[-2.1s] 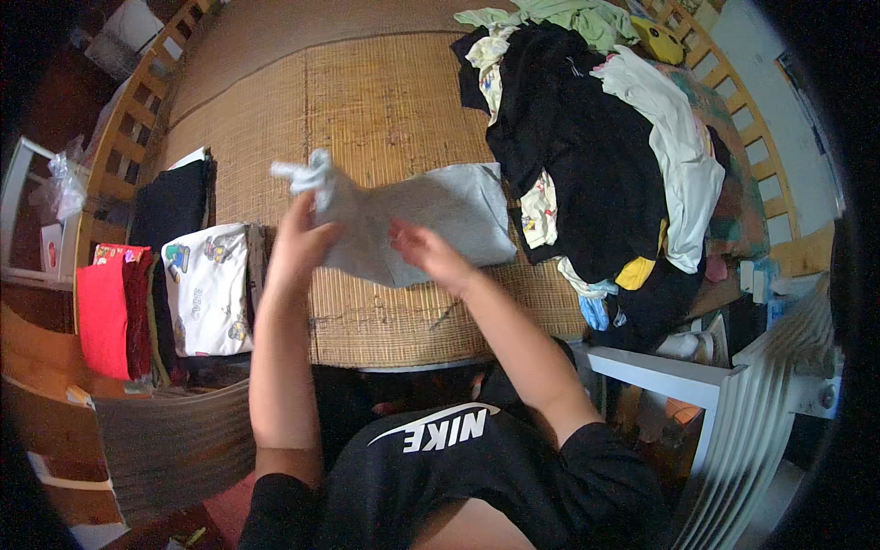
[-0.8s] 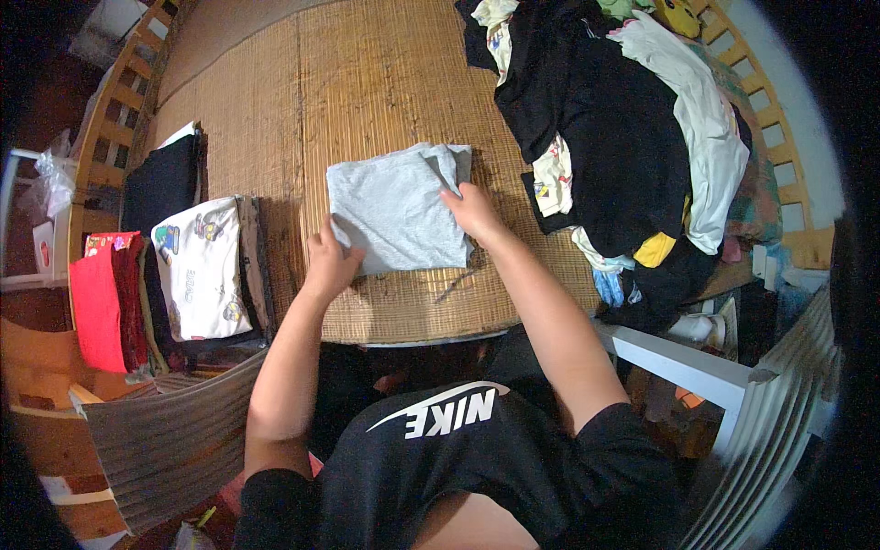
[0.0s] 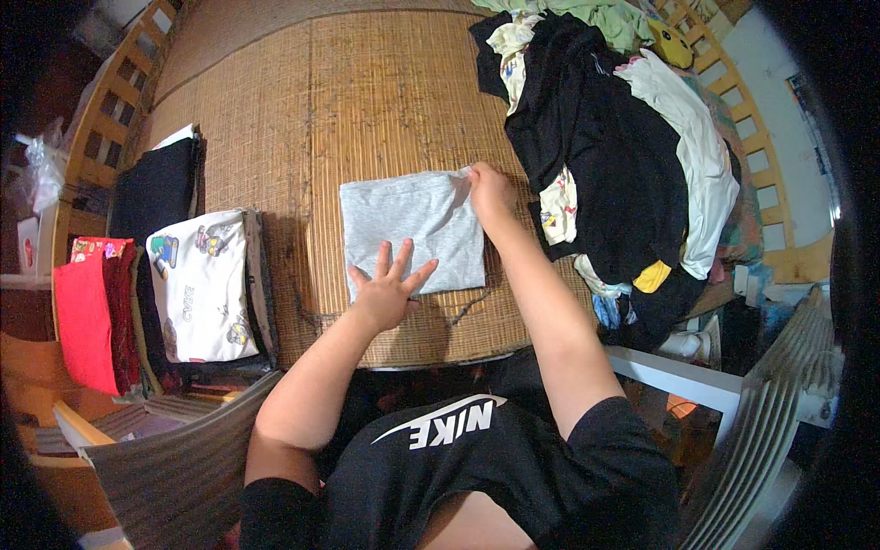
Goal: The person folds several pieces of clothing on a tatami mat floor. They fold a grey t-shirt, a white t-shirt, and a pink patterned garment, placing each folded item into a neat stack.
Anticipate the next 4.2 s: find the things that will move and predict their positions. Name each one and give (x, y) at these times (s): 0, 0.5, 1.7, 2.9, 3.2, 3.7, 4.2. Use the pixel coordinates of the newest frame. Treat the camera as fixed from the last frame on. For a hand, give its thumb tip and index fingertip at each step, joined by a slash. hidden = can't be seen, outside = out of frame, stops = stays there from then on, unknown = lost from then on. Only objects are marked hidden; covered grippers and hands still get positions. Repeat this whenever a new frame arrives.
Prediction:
grey t-shirt: (411, 234) (413, 231) (417, 222) (223, 217) (193, 289) (185, 295) (197, 298)
left hand: (415, 308)/(433, 263) (394, 260)/(369, 220) (366, 222)/(359, 226) (212, 292)/(193, 287) (214, 342)/(207, 343) (194, 363)/(174, 378) (312, 274)/(285, 235)
right hand: (469, 172)/(475, 172) (455, 189)/(473, 165) (453, 184)/(468, 192) (240, 136)/(241, 121) (182, 232)/(185, 211) (211, 333)/(195, 298) (286, 290)/(272, 269)

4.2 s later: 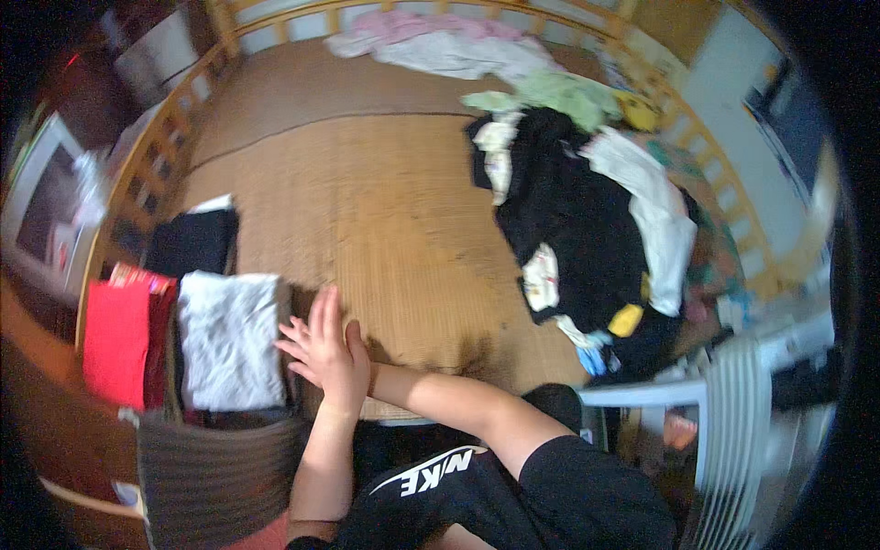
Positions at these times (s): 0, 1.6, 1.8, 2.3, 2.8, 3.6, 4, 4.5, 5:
white Adidas t-shirt: (656, 206) (416, 258) (422, 255) (431, 267) (454, 291) (469, 280) (471, 306) stops
left hand: (342, 329)/(324, 295) (403, 298)/(387, 261) (421, 297)/(414, 279) (453, 329)/(458, 313) (368, 301)/(358, 278) (451, 306)/(457, 297) (404, 295)/(392, 257) (403, 308)/(407, 287) (385, 287)/(382, 272)
right hand: (312, 347)/(300, 329) (465, 287)/(460, 273) (482, 287)/(477, 272) (480, 341)/(470, 318) (529, 309)/(526, 294) (464, 304)/(456, 294) (511, 330)/(501, 337) (549, 293)/(537, 294) (531, 275)/(531, 269)

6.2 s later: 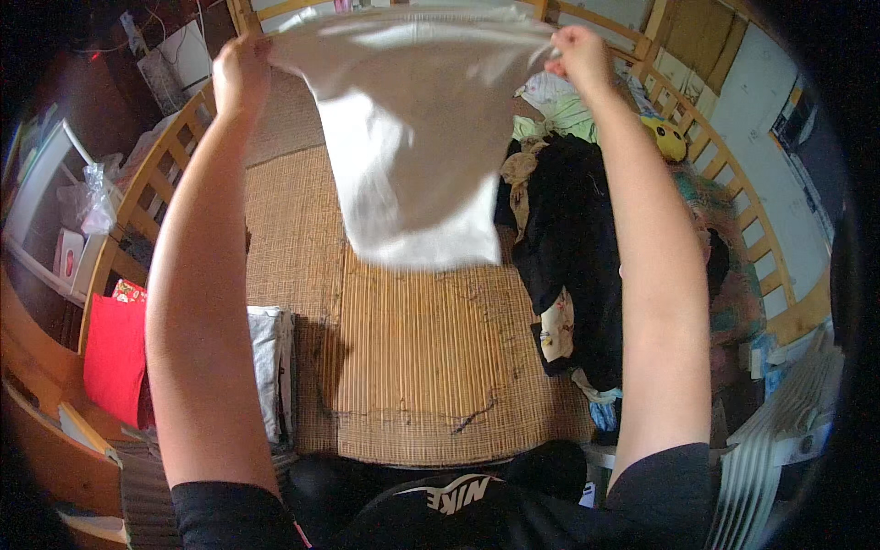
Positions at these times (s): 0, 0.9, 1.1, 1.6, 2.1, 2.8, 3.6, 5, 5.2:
white Adidas t-shirt: (415, 131) (422, 273) (421, 296) (414, 301) (419, 302) (420, 301) (414, 302) (424, 303) (426, 304)
left hand: (268, 48)/(268, 47) (338, 373)/(337, 373) (352, 397)/(347, 396) (323, 352)/(315, 343) (321, 357)/(314, 354) (336, 336)/(342, 320) (342, 330)/(334, 326) (347, 330)/(347, 322) (350, 329)/(350, 322)
right hand: (554, 43)/(555, 46) (517, 357)/(514, 354) (525, 373)/(521, 371) (418, 405)/(417, 400) (355, 417)/(358, 412) (371, 411)/(368, 419) (362, 403)/(370, 394) (552, 317)/(557, 314) (506, 327)/(510, 315)

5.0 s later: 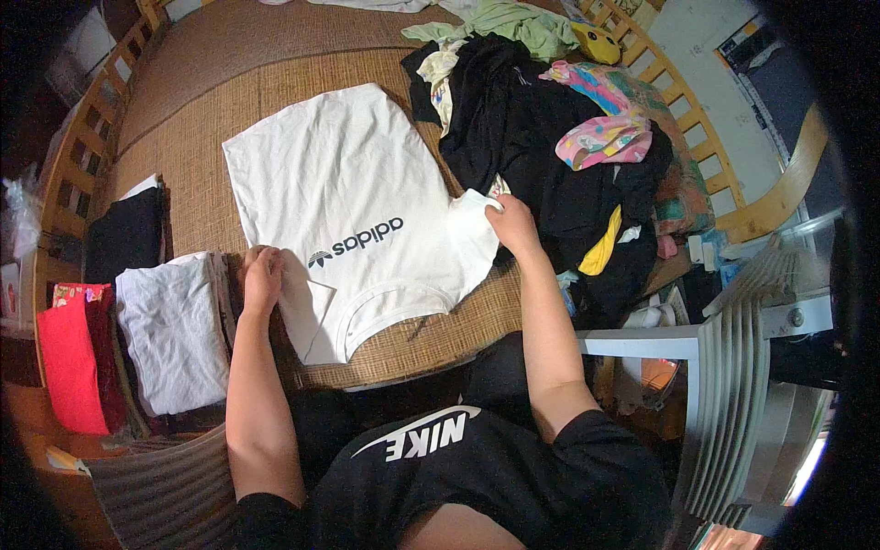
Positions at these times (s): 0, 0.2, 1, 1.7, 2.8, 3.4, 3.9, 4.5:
left hand: (279, 261)/(277, 253) (281, 259)/(280, 252) (275, 284)/(273, 278) (309, 342)/(310, 325) (248, 242)/(250, 243) (276, 251)/(280, 251) (266, 248)/(261, 252) (302, 310)/(297, 276)
right hand: (487, 207)/(492, 204) (440, 222)/(443, 210) (481, 267)/(477, 252) (472, 277)/(458, 275) (428, 191)/(425, 192) (421, 198)/(421, 199) (423, 200)/(426, 200) (437, 259)/(433, 236)

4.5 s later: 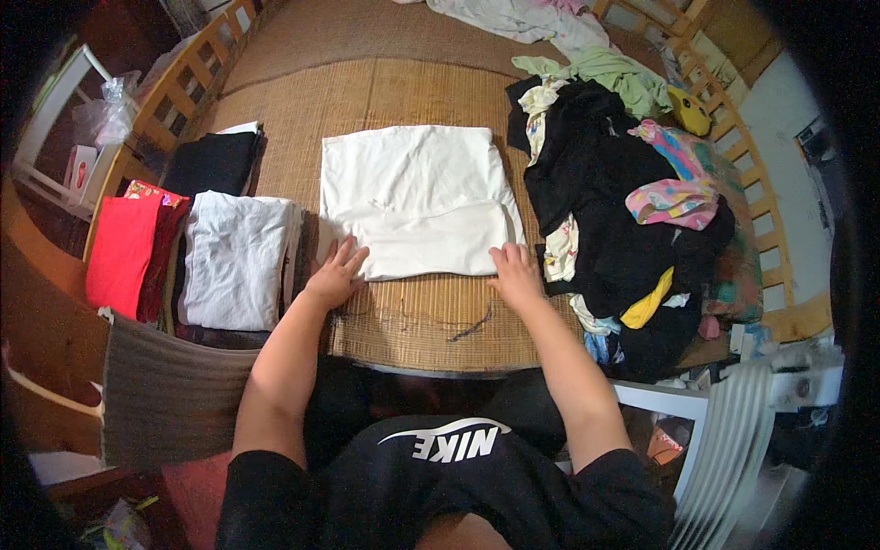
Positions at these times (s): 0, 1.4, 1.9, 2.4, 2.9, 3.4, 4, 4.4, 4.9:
white Adidas t-shirt: (418, 205) (421, 243) (422, 244) (419, 243) (418, 243) (417, 241) (421, 241) (419, 240) (421, 266)
left hand: (358, 283)/(363, 252) (364, 291)/(351, 292) (364, 290)/(356, 284) (354, 276)/(348, 264) (346, 257)/(340, 242) (347, 253)/(341, 230) (403, 351)/(420, 305) (353, 310)/(355, 288) (332, 305)/(329, 301)
right hand: (495, 275)/(497, 253) (509, 169)/(514, 161) (507, 176)/(515, 174) (505, 252)/(522, 250) (501, 248)/(515, 240) (498, 246)/(512, 240) (450, 343)/(438, 307) (505, 308)/(497, 298) (525, 316)/(518, 314)

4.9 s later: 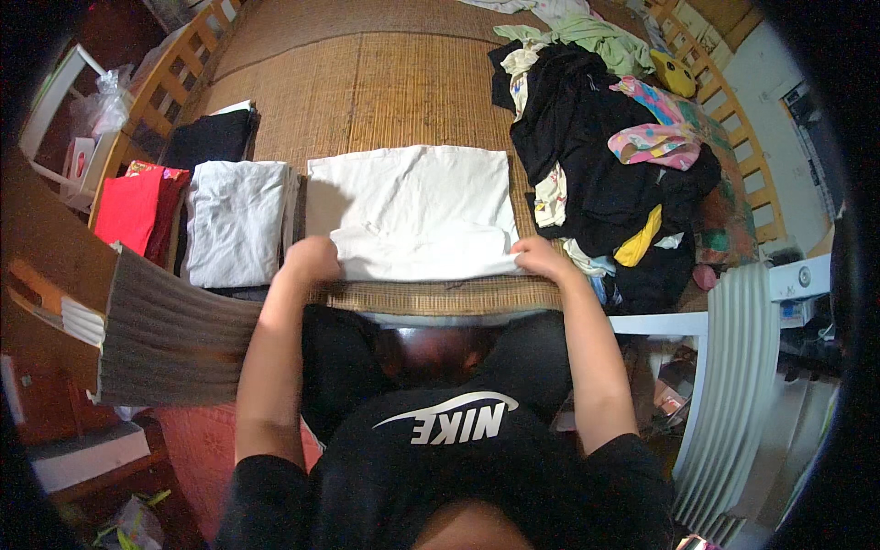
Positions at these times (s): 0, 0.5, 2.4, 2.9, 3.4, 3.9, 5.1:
white Adidas t-shirt: (415, 217) (412, 194) (415, 223) (416, 223) (422, 226) (456, 214) (439, 227)
left hand: (331, 261)/(328, 258) (328, 167)/(320, 167) (399, 248)/(387, 214) (334, 242)/(314, 237) (324, 237)/(322, 246) (455, 191)/(447, 185) (402, 246)/(382, 209)
right hand: (521, 262)/(513, 262) (498, 159)/(493, 161) (432, 232)/(449, 198) (473, 231)/(499, 202) (395, 224)/(406, 194) (473, 163)/(454, 177) (483, 202)/(494, 206)

